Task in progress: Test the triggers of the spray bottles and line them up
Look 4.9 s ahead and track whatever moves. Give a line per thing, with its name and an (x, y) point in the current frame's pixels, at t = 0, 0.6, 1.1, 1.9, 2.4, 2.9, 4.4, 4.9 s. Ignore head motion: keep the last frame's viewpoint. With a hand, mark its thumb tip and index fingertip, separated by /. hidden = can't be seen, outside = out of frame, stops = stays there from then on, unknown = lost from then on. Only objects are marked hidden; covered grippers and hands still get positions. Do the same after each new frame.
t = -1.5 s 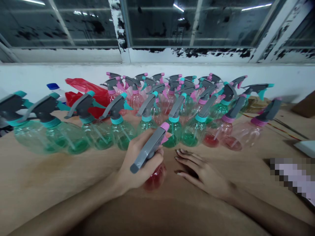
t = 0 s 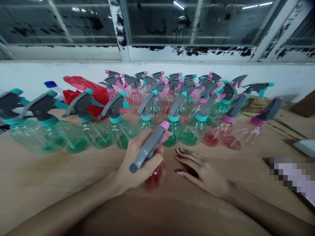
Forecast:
pink spray bottle with grey trigger head: (155, 173) (154, 173) (154, 174) (153, 172) (153, 172) (153, 172) (153, 176) (188, 185)
left hand: (161, 149)/(169, 143) (162, 149)/(167, 149) (160, 148)/(165, 146) (161, 145)/(171, 138) (161, 145)/(170, 137) (161, 145)/(169, 138) (158, 146)/(164, 140) (180, 147)/(185, 143)
right hand: (182, 174)/(175, 158) (181, 174)/(175, 158) (181, 174)/(176, 158) (181, 174)/(176, 158) (182, 174)/(176, 158) (181, 174)/(176, 158) (181, 174)/(175, 158) (187, 185)/(181, 152)

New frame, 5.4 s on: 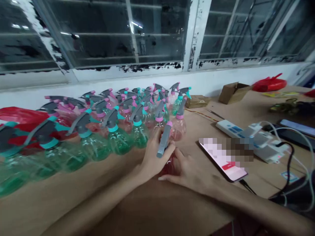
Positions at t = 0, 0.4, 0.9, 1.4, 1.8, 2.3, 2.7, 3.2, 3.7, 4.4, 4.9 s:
pink spray bottle with grey trigger head: (167, 165) (200, 129) (194, 124) (195, 125) (184, 131) stops
green spray bottle with grey trigger head: outside outside outside outside outside outside outside outside outside (97, 191) (91, 190)
left hand: (173, 142)/(171, 134) (176, 157)/(171, 135) (160, 161)/(161, 152) (146, 163)/(148, 156) (78, 193)/(88, 185) outside outside outside outside (106, 165)/(103, 150) (101, 165)/(110, 150)
right hand: (162, 180)/(167, 155) (200, 141)/(202, 124) (194, 131)/(196, 119) (196, 135)/(201, 118) (124, 178)/(125, 169) outside outside outside outside/(22, 204) (88, 213)/(109, 166) (114, 207)/(115, 163)

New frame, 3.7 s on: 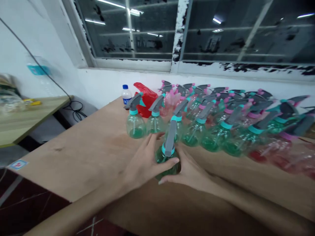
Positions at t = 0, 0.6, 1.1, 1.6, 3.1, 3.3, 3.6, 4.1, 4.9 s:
green spray bottle with grey trigger head: (167, 162) (222, 167) (224, 164) (227, 161) hidden (228, 162) stops
left hand: (177, 160)/(166, 137) (257, 151)/(245, 134) (235, 147)/(245, 138) (233, 144)/(237, 140) unknown
right hand: (162, 183)/(166, 144) (210, 179)/(216, 149) (222, 188)/(224, 150) (229, 180)/(225, 156) (229, 178)/(223, 161) stops

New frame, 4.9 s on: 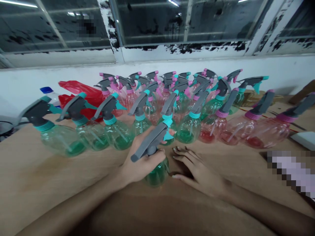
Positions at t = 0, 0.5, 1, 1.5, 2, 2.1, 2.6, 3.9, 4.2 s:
left hand: (160, 150)/(168, 138) (162, 152)/(173, 137) (162, 152)/(174, 135) (163, 149)/(173, 143) (162, 147)/(169, 136) (163, 148)/(170, 136) (162, 150)/(168, 139) unknown

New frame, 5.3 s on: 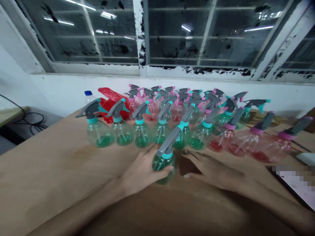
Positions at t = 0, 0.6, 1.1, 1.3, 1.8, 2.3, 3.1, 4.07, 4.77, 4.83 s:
green spray bottle with grey trigger head: (164, 167) (59, 169) (69, 141) (71, 140) (71, 140) (76, 138) (78, 132) stops
green spray bottle with grey trigger head: (99, 133) (99, 133) (99, 133) (92, 138) (103, 138) (98, 155) (147, 179) (173, 171) (166, 164) (166, 164)
left hand: (171, 166)/(169, 148) (60, 163)/(61, 152) (68, 136)/(67, 128) (70, 135)/(68, 127) (70, 136)/(67, 126) (74, 134)/(72, 125) (81, 163)/(79, 150) (186, 150)/(196, 140) (178, 144)/(187, 134) (178, 144)/(187, 134)
right hand: (187, 176)/(182, 155) (82, 143)/(87, 132) (76, 119)/(77, 108) (70, 121)/(79, 116) (82, 137)/(100, 121) (72, 157)/(94, 140) (127, 196)/(139, 162) (190, 192)/(186, 158) (193, 179)/(185, 160) (193, 180)/(185, 161)

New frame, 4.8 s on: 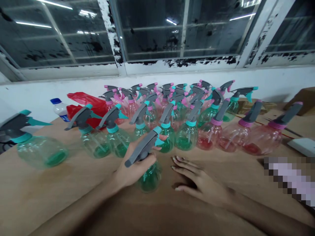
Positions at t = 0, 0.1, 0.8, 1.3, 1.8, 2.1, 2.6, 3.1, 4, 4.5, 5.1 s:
left hand: (155, 155)/(166, 141) (155, 155)/(166, 141) (153, 157)/(162, 151) (155, 155)/(159, 153) (154, 157)/(164, 140) (154, 156)/(165, 143) (154, 157)/(166, 144) unknown

